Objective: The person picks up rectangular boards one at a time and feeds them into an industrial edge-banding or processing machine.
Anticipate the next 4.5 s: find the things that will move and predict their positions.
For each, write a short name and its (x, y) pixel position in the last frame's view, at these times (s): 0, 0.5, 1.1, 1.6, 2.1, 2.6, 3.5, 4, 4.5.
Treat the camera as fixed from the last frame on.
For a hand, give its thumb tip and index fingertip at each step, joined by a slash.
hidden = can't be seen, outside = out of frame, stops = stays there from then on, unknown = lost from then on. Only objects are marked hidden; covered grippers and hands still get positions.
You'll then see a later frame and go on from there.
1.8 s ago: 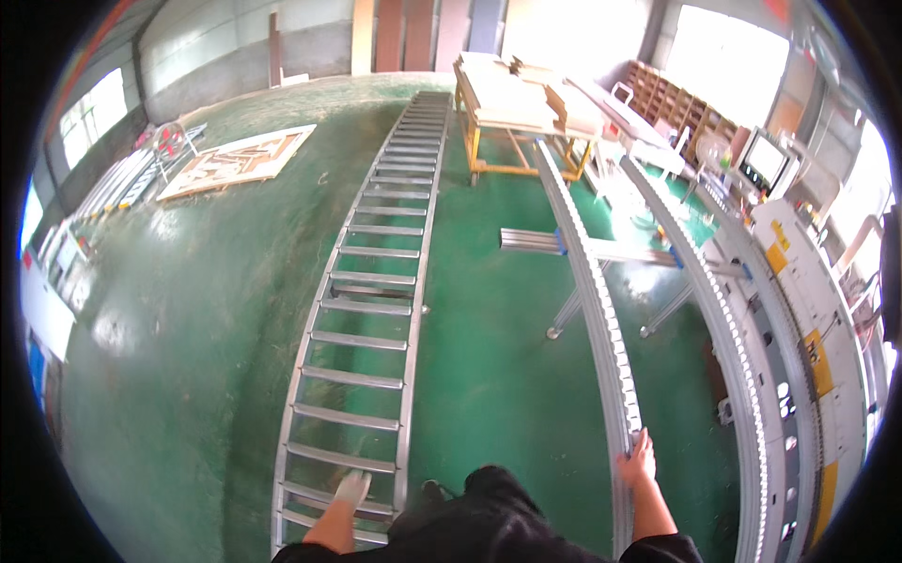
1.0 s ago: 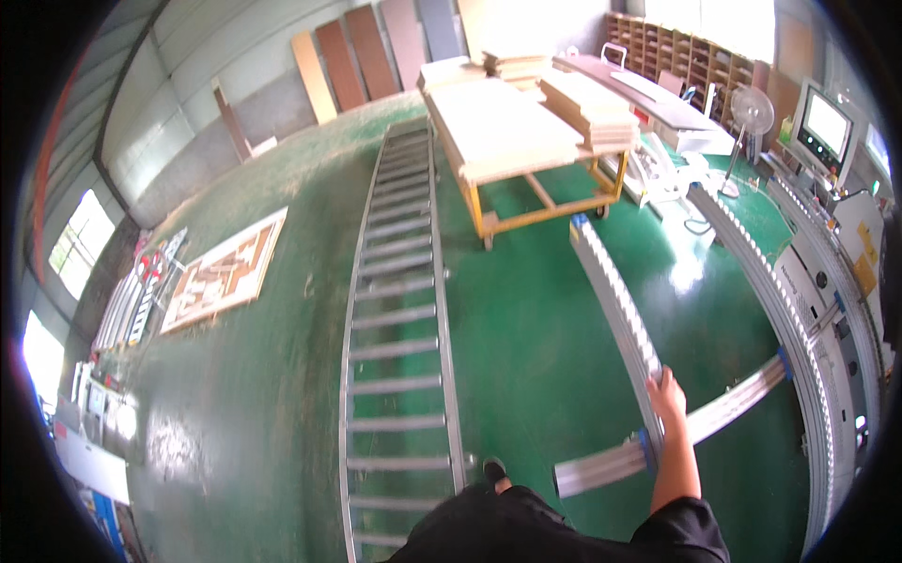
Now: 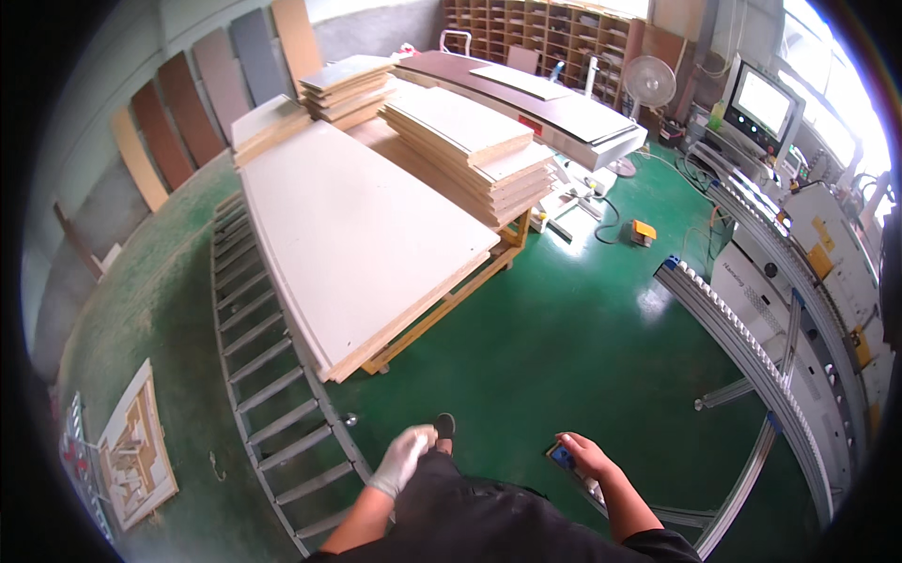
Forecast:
beige grooved board with label: (454, 118) (454, 118) (459, 126) (462, 122) (501, 126) (516, 137) (671, 154) (690, 165) (705, 163)
left hand: (423, 436)/(432, 435) (456, 170)/(458, 173) (451, 170)/(439, 172) (443, 175)/(448, 183) (527, 192)/(526, 196) (547, 162)/(549, 171) (584, 143)/(594, 149) (632, 159)/(640, 168) (660, 149)/(670, 159)
right hand: (562, 441)/(560, 434) (602, 410)/(589, 411) (589, 195)/(584, 199) (589, 190)/(583, 197) (570, 175)/(560, 184) (589, 159)/(583, 164) (737, 224)/(726, 231) (755, 273)/(749, 281) (746, 282)/(739, 289)

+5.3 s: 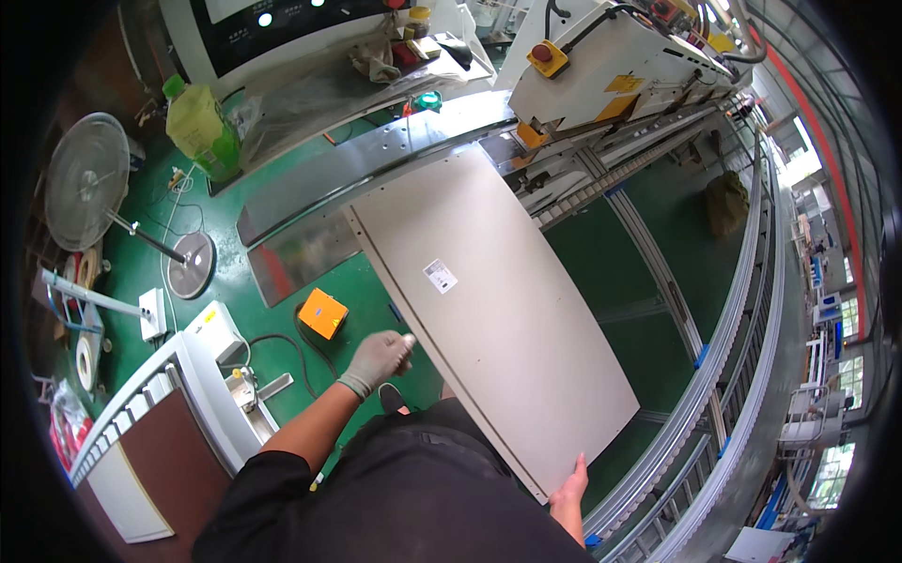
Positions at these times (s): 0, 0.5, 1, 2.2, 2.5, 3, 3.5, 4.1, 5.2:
beige grooved board with label: (496, 317) (502, 270) (543, 226) (622, 188) stops
beige grooved board with label: (125, 494) (125, 494) (125, 494) (125, 494) (125, 494) (125, 494) (133, 488) (156, 491) (311, 460)
left hand: (410, 336)/(407, 354) (401, 260)/(403, 280) (440, 238)/(449, 256) (381, 320)/(372, 321) (279, 500)/(281, 493) (211, 519)/(209, 534) (178, 510)/(174, 526) (229, 505)/(213, 514) (308, 551)/(303, 530)
right hand: (584, 455)/(571, 451) (602, 430)/(590, 430) (622, 409)/(609, 413) (483, 258)/(476, 243) (449, 265)/(452, 263) (411, 312)/(416, 292) (448, 374)/(455, 358) (308, 417)/(313, 408) (435, 385)/(431, 388)

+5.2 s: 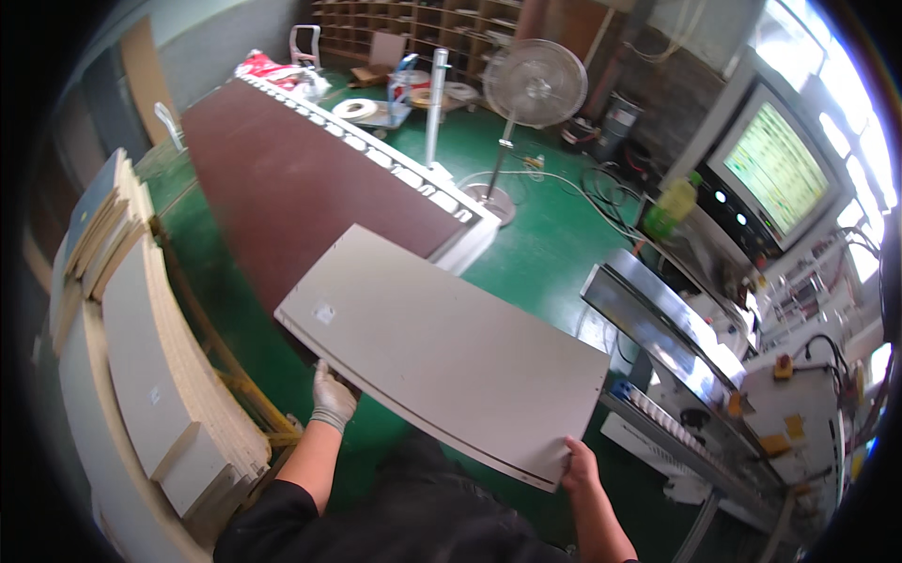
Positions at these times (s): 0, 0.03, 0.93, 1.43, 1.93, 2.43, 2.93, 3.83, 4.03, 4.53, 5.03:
beige grooved board with label: (448, 355) (459, 363) (634, 423) (671, 392) (703, 404) (726, 439) (742, 464) hidden hidden hidden hidden
left hand: (321, 361)/(342, 355) (323, 361)/(345, 353) (588, 353)/(593, 364) (622, 339)/(614, 353) (647, 362)/(631, 375) (675, 389)/(661, 403) (679, 410)/(667, 417) (236, 461)/(229, 459) (180, 444)/(171, 446) (149, 459)/(157, 472) (154, 461)/(162, 468)
right hand: (565, 438)/(556, 437) (579, 446)/(568, 444) outside outside outside outside (667, 536)/(684, 543) (645, 389)/(649, 389) (604, 404)/(613, 398) (547, 477)/(551, 466) (497, 447)/(501, 434)

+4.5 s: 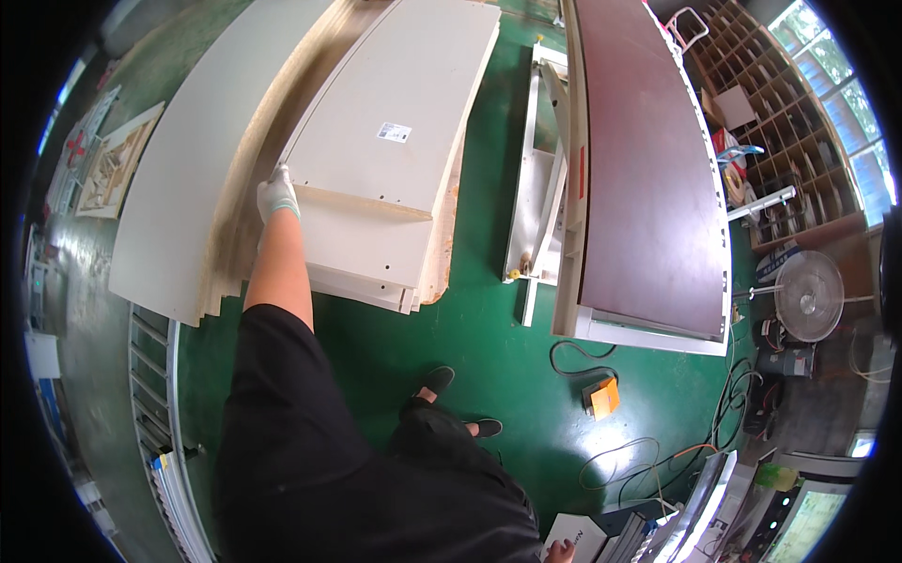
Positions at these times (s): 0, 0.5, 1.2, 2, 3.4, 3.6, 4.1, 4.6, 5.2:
beige grooved board with label: (399, 101) (391, 99) (392, 106) (458, 300) outside outside outside outside outside
left hand: (282, 166)/(272, 183) (284, 172)/(281, 184) (329, 219)/(328, 227) (374, 319)/(394, 320) (622, 526)/(607, 523) (651, 528)/(643, 523) (672, 523)/(689, 519) (654, 547)/(672, 545) outside
right hand: (552, 533)/(559, 529) (557, 484)/(566, 478) (479, 369)/(477, 359) (559, 425)/(545, 413) outside/(434, 561) outside outside outside outside

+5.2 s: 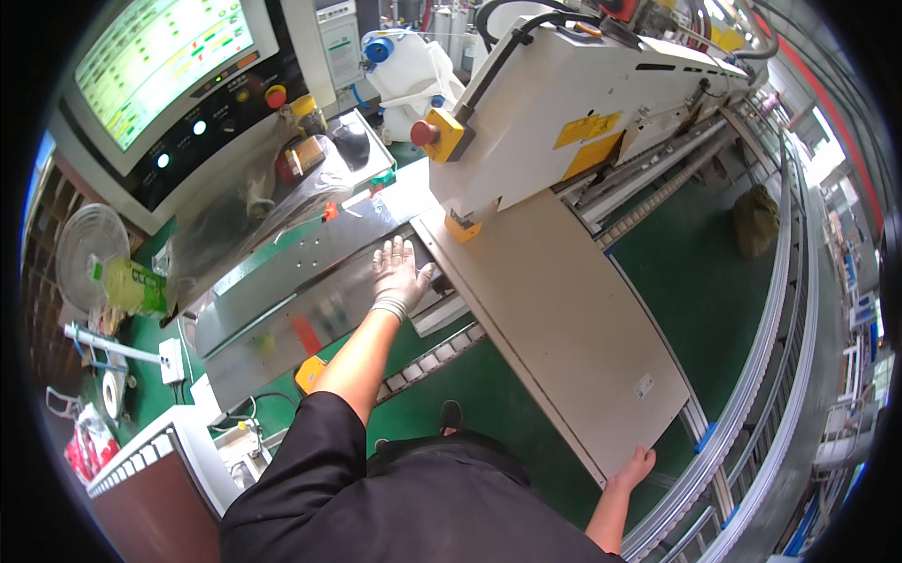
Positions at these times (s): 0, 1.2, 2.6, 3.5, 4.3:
beige grooved board with label: hidden hidden outside outside (316, 527)
left hand: (430, 266)/(406, 242) outside outside outside outside/(284, 560)
right hand: (641, 445)/(647, 440) (409, 419)/(413, 400) (402, 531)/(391, 519) outside (509, 434)/(494, 427)

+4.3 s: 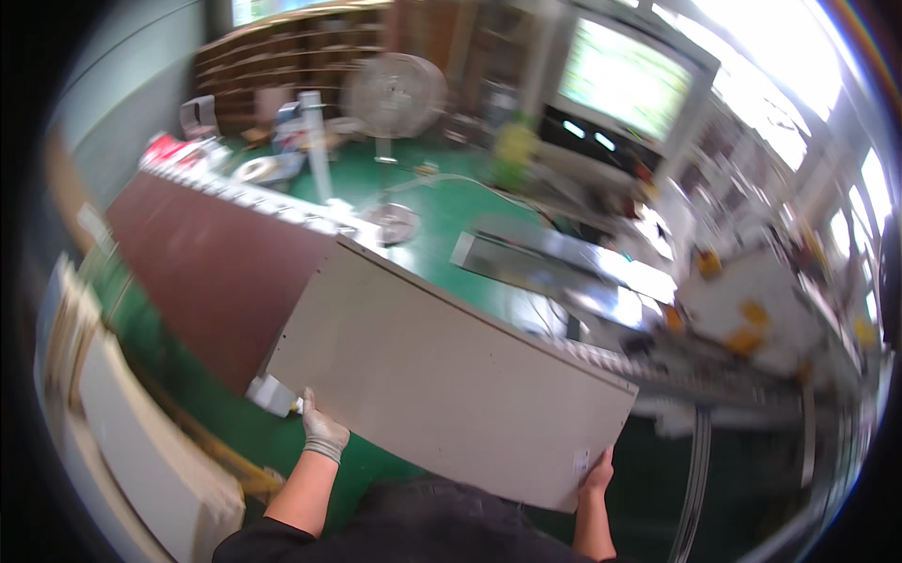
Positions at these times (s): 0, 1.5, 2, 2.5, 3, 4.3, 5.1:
beige grooved board with label: (444, 380) (602, 341) (626, 349) (670, 365) (699, 411) hidden hidden
beige grooved board with label: (138, 443) (138, 443) (138, 443) (138, 443) (138, 443) (138, 443) (151, 457)
left hand: (309, 384)/(334, 376) (546, 296)/(557, 273) (565, 312)/(575, 282) (617, 328)/(623, 296) (627, 312)/(634, 292) (228, 433)/(220, 427) (188, 534)/(183, 545)
right hand: (612, 450)/(598, 444) (554, 558)/(539, 556) (580, 561)/(562, 562) (631, 555)/(616, 553) (659, 506)/(672, 516) (489, 478)/(492, 477) (439, 445)/(445, 444)

